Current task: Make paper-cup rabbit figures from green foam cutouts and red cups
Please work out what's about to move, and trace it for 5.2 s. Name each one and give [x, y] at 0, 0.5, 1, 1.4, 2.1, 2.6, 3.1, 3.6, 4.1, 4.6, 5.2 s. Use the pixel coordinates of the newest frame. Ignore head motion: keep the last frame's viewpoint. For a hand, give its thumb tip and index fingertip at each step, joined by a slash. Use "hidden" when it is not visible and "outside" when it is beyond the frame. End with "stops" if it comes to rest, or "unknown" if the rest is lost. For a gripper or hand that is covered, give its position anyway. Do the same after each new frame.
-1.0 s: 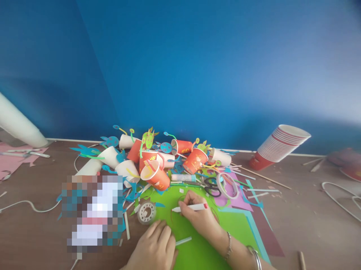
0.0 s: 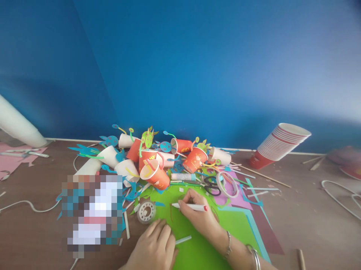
right hand: [180, 202]/[187, 207] [185, 205]/[190, 209] [187, 209]/[191, 212] [187, 211]/[191, 214] [185, 212]/[189, 214] [183, 206]/[187, 211] [185, 206]/[189, 210] [185, 210]/[190, 213] [183, 211]/[188, 214] [184, 205]/[189, 210] [185, 209]/[189, 212]

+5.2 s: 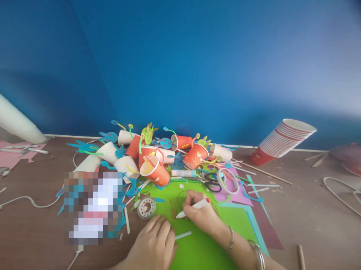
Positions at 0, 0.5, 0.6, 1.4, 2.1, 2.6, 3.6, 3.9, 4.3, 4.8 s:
white marker with red end: [193, 208] [192, 207] [193, 209] [197, 205] [194, 209] [218, 184] [234, 180] [244, 174] [263, 164] [266, 162]
left hand: [172, 240]/[174, 234] [172, 240]/[173, 234] [172, 240]/[173, 234] [172, 240]/[173, 234] [172, 240]/[173, 234] [172, 231]/[172, 234] [145, 212]/[154, 208] [139, 212]/[147, 211] [181, 227]/[182, 225] [206, 189]/[208, 182]
right hand: [185, 205]/[189, 208] [184, 205]/[189, 208] [184, 206]/[189, 209] [187, 201]/[191, 207] [186, 206]/[191, 209] [209, 172]/[213, 187] [239, 170]/[237, 177] [249, 168]/[249, 171] [271, 164]/[266, 162] [273, 163]/[259, 156]

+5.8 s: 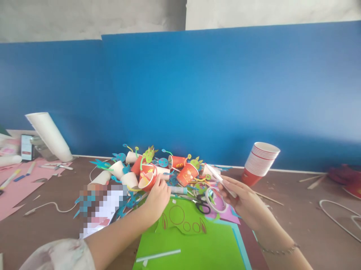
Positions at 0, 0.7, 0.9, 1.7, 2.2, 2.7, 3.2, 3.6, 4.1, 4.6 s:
white marker with red end: [220, 179] [214, 183] [208, 186] [205, 187] [198, 203] [208, 225] [206, 227] stops
red paper cup figure: [148, 181] [148, 181] [144, 189] [149, 193] stops
red marker cap: hidden hidden hidden [174, 202] [183, 245] [182, 247] stops
left hand: [165, 193]/[167, 193] [164, 189]/[170, 193] [167, 188]/[173, 190] [174, 205]/[181, 203] [180, 243]/[185, 245] [180, 240]/[181, 246] [180, 239]/[181, 245] [181, 243]/[182, 246] stops
right hand: [222, 179]/[218, 183] [216, 182]/[212, 185] [208, 188]/[205, 191] [205, 190]/[200, 183] [196, 197]/[197, 205] [194, 221]/[200, 228] [193, 224]/[199, 230] stops

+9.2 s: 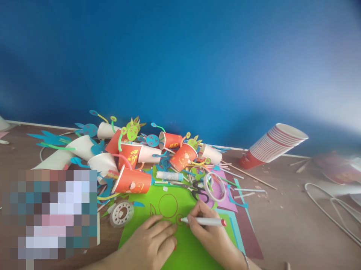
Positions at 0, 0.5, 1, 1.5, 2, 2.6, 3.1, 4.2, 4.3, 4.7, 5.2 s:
white marker with red end: [204, 221] [203, 221] [207, 219] [218, 222] [216, 224] stops
right hand: [189, 217]/[195, 224] [188, 218]/[194, 224] [192, 213]/[199, 221] [201, 216]/[204, 223] [200, 218]/[204, 226] [199, 217]/[202, 226] [200, 220]/[205, 228] stops

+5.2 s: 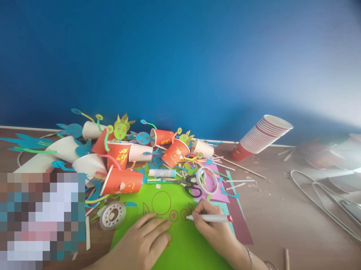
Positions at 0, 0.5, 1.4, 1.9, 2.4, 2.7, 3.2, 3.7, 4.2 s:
white marker with red end: [209, 218] [209, 217] [208, 215] [207, 215] [208, 214] [209, 201] [181, 198] [185, 191] [179, 199]
right hand: [194, 214]/[199, 221] [193, 211]/[198, 219] [192, 210]/[197, 219] [192, 210]/[196, 219] [193, 208]/[198, 217] [193, 194]/[196, 204] [169, 194]/[172, 200] [173, 183]/[176, 190] [166, 195]/[173, 199]

